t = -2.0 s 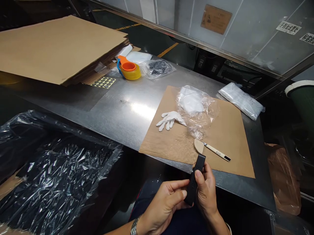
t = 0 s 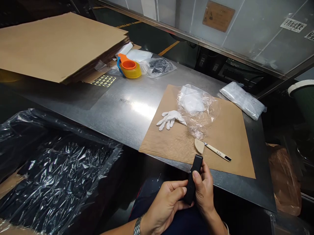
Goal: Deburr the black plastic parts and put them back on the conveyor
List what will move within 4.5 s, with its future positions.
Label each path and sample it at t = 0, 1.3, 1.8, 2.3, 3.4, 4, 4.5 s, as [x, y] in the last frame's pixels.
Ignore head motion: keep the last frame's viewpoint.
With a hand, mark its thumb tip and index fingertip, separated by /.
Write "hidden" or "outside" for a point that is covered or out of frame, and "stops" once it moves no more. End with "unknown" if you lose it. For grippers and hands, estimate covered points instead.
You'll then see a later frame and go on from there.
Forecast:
black plastic housing: [193, 180] [183, 148] [183, 144] [183, 144] [185, 151] [177, 159] [168, 149]
small clear plastic bag: hidden hidden [194, 113] [194, 117] [164, 143] [158, 144] [165, 146]
left hand: [192, 189]/[196, 185] [173, 157]/[172, 152] unknown
right hand: [194, 170]/[196, 160] [182, 136]/[184, 135] [194, 109]/[194, 108] [197, 113]/[200, 118] [191, 156]/[189, 160] [182, 161]/[180, 167] [175, 147]/[175, 154]

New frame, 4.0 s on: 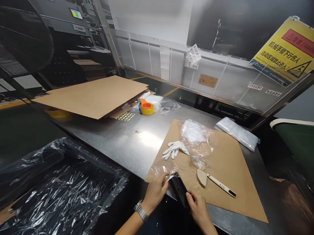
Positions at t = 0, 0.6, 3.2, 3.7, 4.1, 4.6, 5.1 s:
black plastic housing: [180, 191] [173, 178] hidden hidden hidden hidden hidden
black plastic housing: hidden hidden outside outside [192, 178] [184, 199] [183, 204]
beige wedge-shaped pad: [202, 178] [202, 178] [202, 178] [202, 178] [202, 178] [202, 178] [195, 179]
small clear plastic bag: [164, 172] [171, 174] hidden hidden hidden hidden hidden
left hand: [167, 179]/[170, 176] [169, 179]/[173, 182] unknown
right hand: [186, 192]/[184, 201] [179, 175]/[179, 183] outside outside [201, 189]/[199, 177] [217, 186]/[214, 175] [196, 182]/[196, 175]

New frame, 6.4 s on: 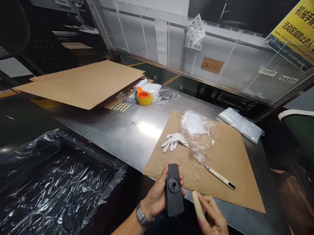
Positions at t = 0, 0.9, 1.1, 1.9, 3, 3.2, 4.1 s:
black plastic housing: [174, 189] [178, 212] [179, 202] [179, 196] [182, 200] [180, 199] [170, 188]
beige wedge-shaped pad: [198, 206] [195, 189] [180, 212] [181, 221] [204, 174] stops
left hand: [170, 167]/[179, 165] [183, 182]/[195, 194] [177, 178]/[188, 177] [179, 174]/[185, 182] [186, 187]/[184, 175] [178, 179]/[188, 186] [163, 172]/[174, 170]
right hand: [201, 216]/[197, 195] [196, 197]/[189, 181] [185, 220]/[176, 202] [186, 233]/[179, 211] [195, 198]/[192, 186] [194, 201]/[191, 192] [207, 191]/[206, 176]

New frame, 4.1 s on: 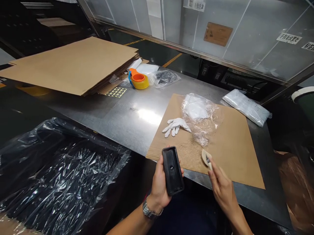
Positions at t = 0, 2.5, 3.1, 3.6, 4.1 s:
cream utility knife: hidden [189, 195] [189, 195] [190, 196] [195, 209]
left hand: [165, 155]/[176, 154] [164, 155]/[166, 147] [167, 156]/[167, 148] [167, 157]/[168, 148] [159, 156]/[163, 146]
right hand: [210, 172]/[209, 158] [194, 197]/[196, 208] [194, 196]/[195, 207] [192, 197]/[195, 207] [189, 193]/[183, 208]

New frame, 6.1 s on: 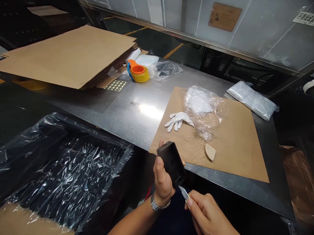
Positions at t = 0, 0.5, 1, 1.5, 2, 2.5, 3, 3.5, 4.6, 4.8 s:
black plastic housing: hidden [169, 164] [163, 165] [162, 167] [171, 162] [184, 174] [191, 185] [192, 199] [189, 182] [189, 181]
cream utility knife: [188, 200] [188, 201] [186, 197] [186, 198] [200, 178] [230, 158] [238, 161] stops
right hand: [185, 197]/[188, 216] [185, 199]/[184, 215] [194, 201]/[186, 188] [194, 202]/[186, 190] [207, 186]/[201, 172] [223, 160]/[222, 151] [184, 197]/[182, 194] [199, 174]/[194, 169] [193, 198]/[199, 164] [197, 202]/[199, 166]

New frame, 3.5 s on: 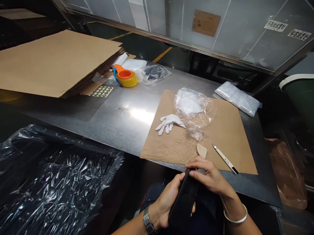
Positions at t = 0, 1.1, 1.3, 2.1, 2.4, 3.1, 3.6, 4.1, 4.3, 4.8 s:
black plastic housing: [184, 199] [181, 183] [181, 183] [182, 164] [185, 147] stops
small clear plastic bag: hidden hidden hidden hidden hidden [190, 110] [194, 116] [214, 109] [230, 108] [213, 123]
left hand: [185, 174]/[197, 195] [180, 164]/[190, 170] [178, 164]/[188, 173] [180, 150]/[187, 154] [186, 139]/[183, 133] [177, 142]/[177, 136] [185, 125]/[182, 116] [195, 107]/[196, 101] [202, 109]/[204, 106] [202, 112]/[202, 110]
right hand: [189, 174]/[184, 169] [185, 198]/[190, 164] [188, 202]/[190, 166] [200, 157]/[197, 149] [203, 120]/[202, 118] [189, 107]/[190, 105] [195, 114]/[192, 118] [222, 107]/[218, 110] [239, 108]/[233, 110] [222, 123]/[217, 127]

